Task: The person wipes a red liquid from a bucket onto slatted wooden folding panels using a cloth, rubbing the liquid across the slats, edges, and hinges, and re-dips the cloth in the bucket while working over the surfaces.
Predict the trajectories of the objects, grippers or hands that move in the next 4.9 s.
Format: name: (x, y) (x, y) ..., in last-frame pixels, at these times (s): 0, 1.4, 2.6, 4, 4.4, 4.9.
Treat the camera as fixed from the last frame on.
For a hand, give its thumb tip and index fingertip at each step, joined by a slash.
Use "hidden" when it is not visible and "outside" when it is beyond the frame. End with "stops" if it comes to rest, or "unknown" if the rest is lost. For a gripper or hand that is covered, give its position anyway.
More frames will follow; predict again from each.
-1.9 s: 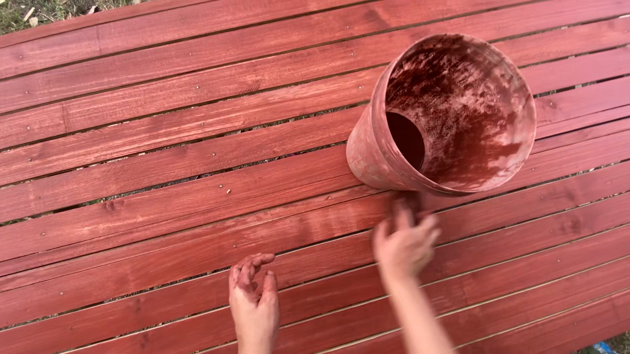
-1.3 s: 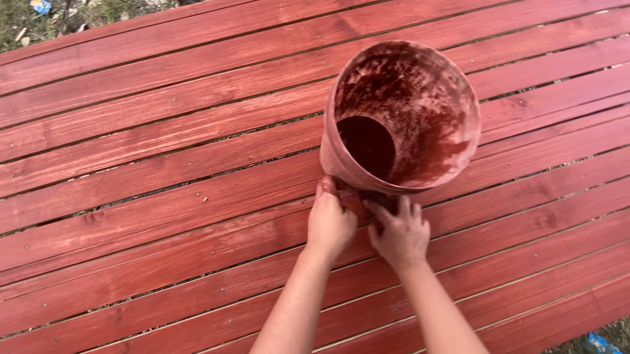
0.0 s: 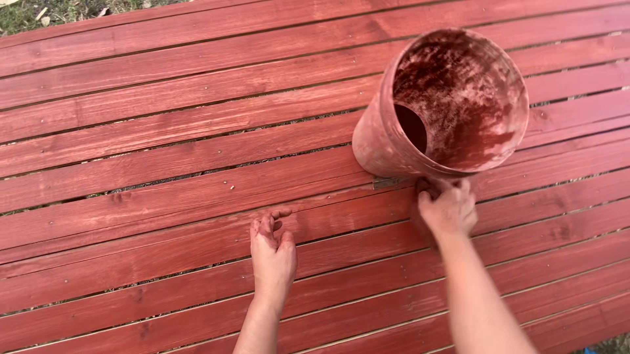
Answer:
red-stained cloth: (425, 202) (235, 235) (16, 250) (343, 192) (416, 269) (524, 138)
red-stained plastic bucket: (440, 110) (440, 110) (440, 110) (440, 110) (440, 110) (409, 112)
left hand: (285, 234)/(287, 212) (148, 307)/(144, 287) outside/(69, 352) (291, 267)/(288, 250) (343, 251)/(337, 236) (399, 144)/(366, 123)
right hand: (425, 194)/(436, 177) (221, 221)/(240, 198) outside (342, 207)/(332, 186) (397, 229)/(390, 205) (466, 108)/(443, 97)

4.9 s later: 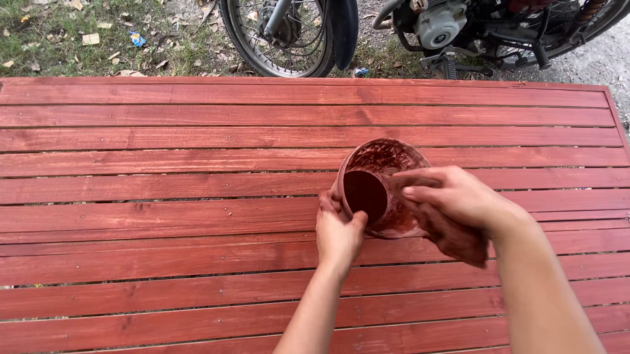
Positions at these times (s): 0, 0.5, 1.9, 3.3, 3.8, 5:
red-stained cloth: (448, 224) hidden (261, 265) (355, 257) (338, 263) (44, 278)
red-stained plastic bucket: (379, 189) (391, 216) (370, 177) stops
left hand: (361, 213)/(341, 193) (372, 266)/(352, 243) (195, 314)/(186, 300) (276, 300)/(269, 286) (256, 293)/(252, 279) outside
right hand: (409, 196)/(398, 184) (372, 231)/(377, 225) (241, 258)/(261, 232) (348, 253)/(352, 233) (323, 246)/(339, 229) (17, 252)/(50, 243)

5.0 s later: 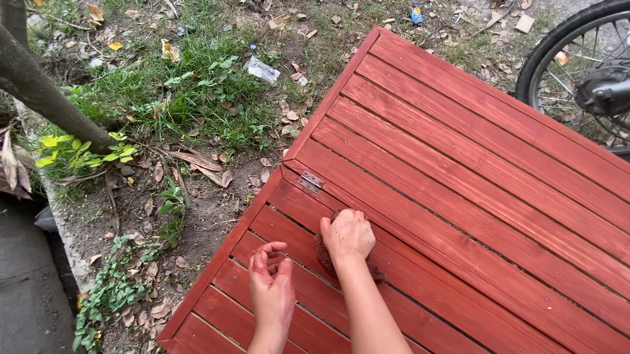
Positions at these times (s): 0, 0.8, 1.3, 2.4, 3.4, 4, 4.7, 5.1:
red-stained cloth: (333, 254) (376, 255) outside outside outside outside outside outside
left hand: (290, 261)/(283, 245) (325, 275)/(321, 258) (417, 328)/(416, 309) outside outside outside outside outside
right hand: (325, 217)/(344, 220) (364, 244)/(367, 222) (526, 346)/(544, 336) outside outside outside outside unknown

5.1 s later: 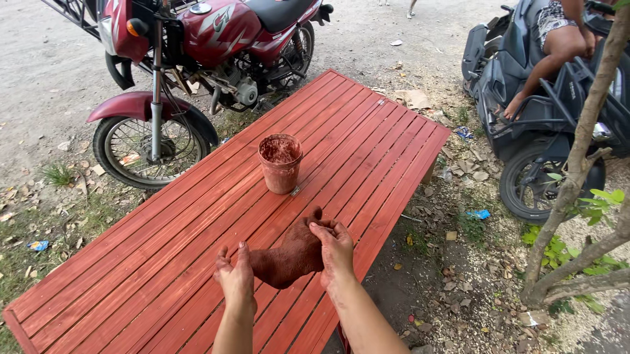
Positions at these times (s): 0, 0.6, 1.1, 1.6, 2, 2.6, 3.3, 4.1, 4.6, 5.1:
red-stained cloth: (290, 256) (297, 267) (307, 260) (295, 263) (279, 272) (319, 290) (349, 336) outside outside outside
left hand: (243, 244)/(224, 249) (268, 233)/(291, 237) (290, 233)/(286, 244) (272, 251)/(272, 255) (252, 255)/(268, 253) (293, 265)/(282, 269) (329, 329)/(329, 324) outside outside outside
right hand: (314, 225)/(319, 225) (299, 240)/(301, 238) (321, 236)/(316, 243) (314, 233)/(312, 244) (296, 242)/(295, 251) (350, 267)/(334, 269) (366, 304)/(350, 304) outside outside outside

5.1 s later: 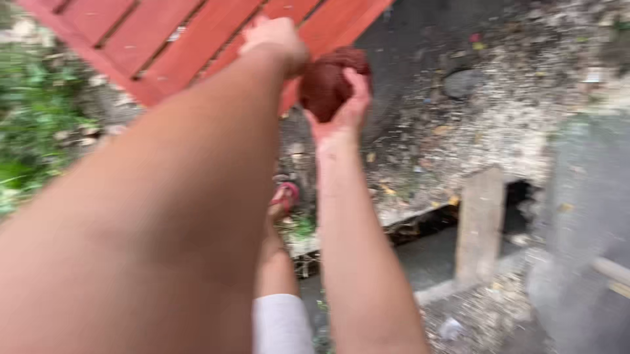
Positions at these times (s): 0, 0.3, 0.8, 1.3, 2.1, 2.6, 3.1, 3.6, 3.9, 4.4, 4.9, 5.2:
red-stained cloth: (332, 84) (353, 101) (336, 124) (270, 175) (295, 145) (222, 203) (284, 138) (246, 163) (223, 195) (235, 181) (214, 200) (281, 130)
left hand: (316, 68)/(293, 43) (310, 54)/(305, 44) (276, 101)/(281, 81) (250, 134)/(263, 121) (219, 145)/(230, 132) (225, 142)/(239, 130) (222, 153)/(234, 141) (212, 158)/(225, 146) (212, 156)/(225, 143) (217, 158)/(229, 144) (205, 149)/(218, 135) (217, 156)/(228, 140)
right hand: (354, 80)/(355, 74) (366, 90)/(369, 76) (347, 117)/(352, 105) (281, 155)/(277, 152) (304, 134)/(306, 134) (235, 190)/(238, 184) (286, 136)/(290, 134) (249, 160)/(259, 155) (223, 184)/(234, 180) (232, 173)/(239, 170) (221, 185)/(230, 183) (290, 121)/(290, 123)

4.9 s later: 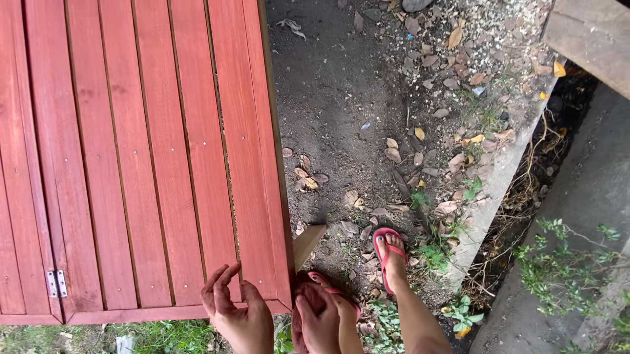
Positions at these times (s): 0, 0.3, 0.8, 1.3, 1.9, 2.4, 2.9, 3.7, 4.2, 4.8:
red-stained cloth: (305, 310) (289, 202) (295, 281) (283, 162) (287, 95) (308, 235) (274, 32) outside (296, 77) (305, 197)
left hand: (240, 288)/(237, 267) (253, 283)/(247, 263) (238, 259)/(231, 246) (242, 230)/(225, 216) (234, 191)/(232, 172) (231, 146)/(229, 126) (233, 151)/(232, 134) (249, 133)/(243, 118) (271, 59)/(272, 72) (264, 200)/(260, 193)
right hand: (298, 292)/(305, 280) (286, 189)/(291, 188) (287, 259)/(301, 249) (280, 139)/(284, 141) (282, 75)/(286, 74) (301, 225)/(298, 223) (282, 0)/(275, 27) outside (315, 48)/(308, 67) (300, 182)/(305, 175)

